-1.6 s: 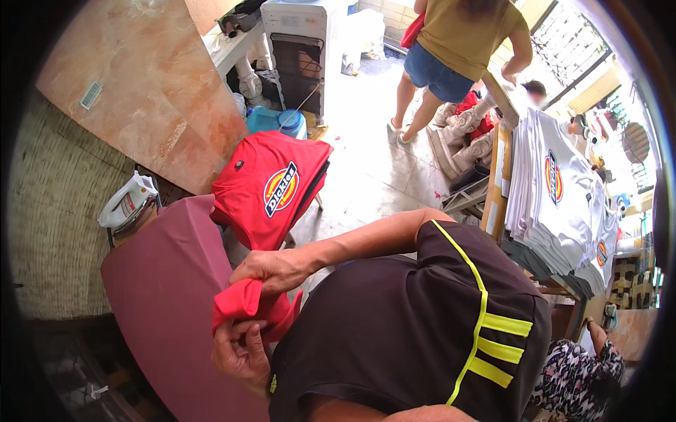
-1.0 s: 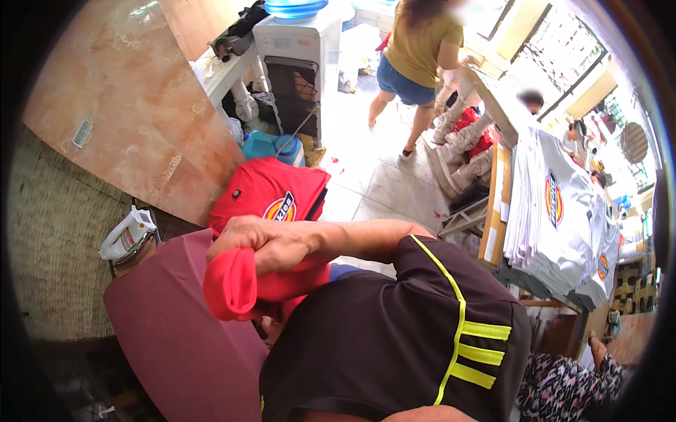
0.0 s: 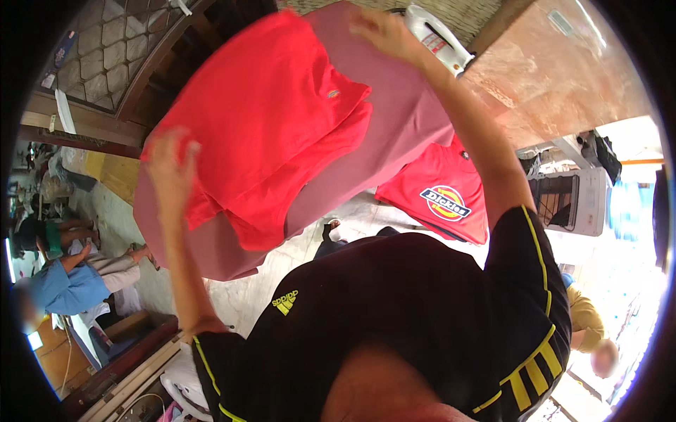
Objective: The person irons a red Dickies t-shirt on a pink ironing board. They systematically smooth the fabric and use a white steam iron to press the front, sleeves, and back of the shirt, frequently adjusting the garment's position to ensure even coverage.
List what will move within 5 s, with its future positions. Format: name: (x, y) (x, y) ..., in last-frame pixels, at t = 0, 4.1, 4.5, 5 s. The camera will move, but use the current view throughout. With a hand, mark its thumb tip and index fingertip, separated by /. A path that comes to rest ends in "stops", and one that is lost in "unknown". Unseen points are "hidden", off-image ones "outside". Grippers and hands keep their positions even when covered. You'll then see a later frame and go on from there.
red Dickies t-shirt: (264, 127) (62, 321) (224, 158) (232, 145)

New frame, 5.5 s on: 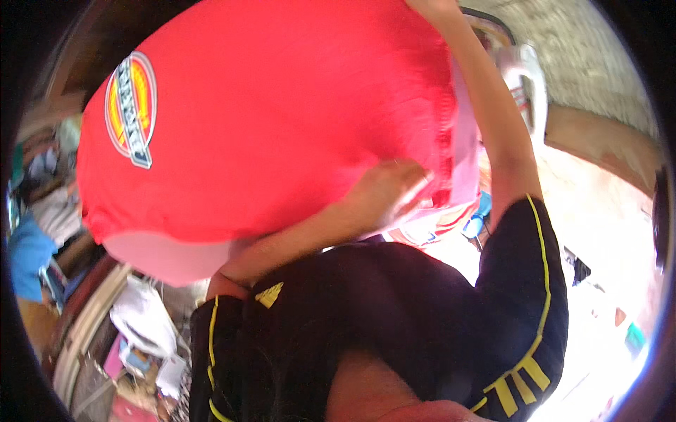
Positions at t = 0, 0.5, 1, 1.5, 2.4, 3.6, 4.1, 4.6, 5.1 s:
red Dickies t-shirt: (275, 121) (249, 126) (238, 117) (227, 125) (266, 124) (293, 85) (276, 91) stops
left hand: (422, 201)/(426, 179) (270, 228)/(248, 203) (192, 201)/(180, 201) (215, 219)/(196, 195) (194, 219)/(190, 211) (376, 86)/(384, 57) stops
right hand: outside (431, 77)/(439, 50) (432, 65)/(448, 43) (410, 93)/(431, 69) (439, 176)/(452, 167) (339, 183)/(350, 134) (391, 157)/(416, 116) (442, 129)/(449, 119) (465, 133)/(465, 128)

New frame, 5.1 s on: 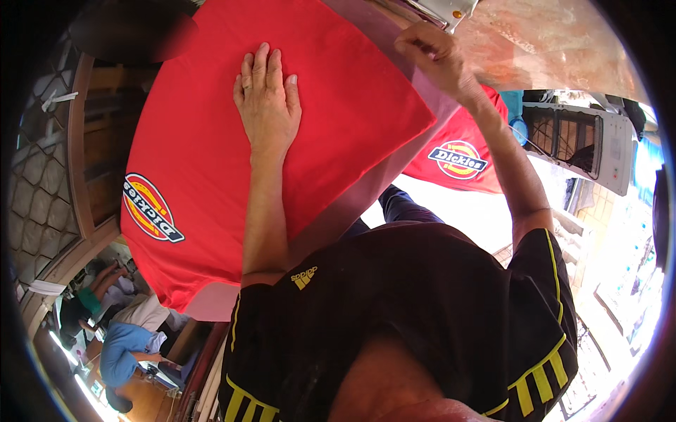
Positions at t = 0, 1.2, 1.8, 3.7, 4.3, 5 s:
red Dickies t-shirt: (227, 142) (245, 133) (250, 138) (186, 204) (162, 220) (207, 221)
left hand: (292, 74)/(275, 52) (361, 57)/(361, 56) (358, 207)/(359, 207) (173, 284)/(177, 284) (168, 283)/(172, 285) (166, 282)/(172, 283)
right hand: (401, 47)/(399, 43) (390, 72)/(390, 66) (387, 59)/(389, 55) (232, 272)/(228, 262) (167, 275)/(162, 273) (249, 263)/(235, 263)

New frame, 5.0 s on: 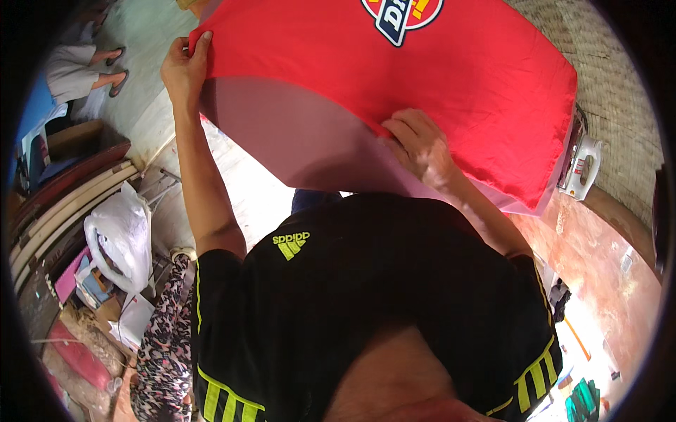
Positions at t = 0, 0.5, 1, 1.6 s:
red Dickies t-shirt: (433, 79) (431, 79) (455, 66) (459, 76)
left hand: (209, 33)/(198, 45) (202, 38)/(190, 50) (379, 154)/(385, 140) (363, 146)/(361, 133)
right hand: (386, 141)/(386, 126) (387, 155)/(382, 134) (459, 123)/(465, 105) (554, 57)/(555, 61)

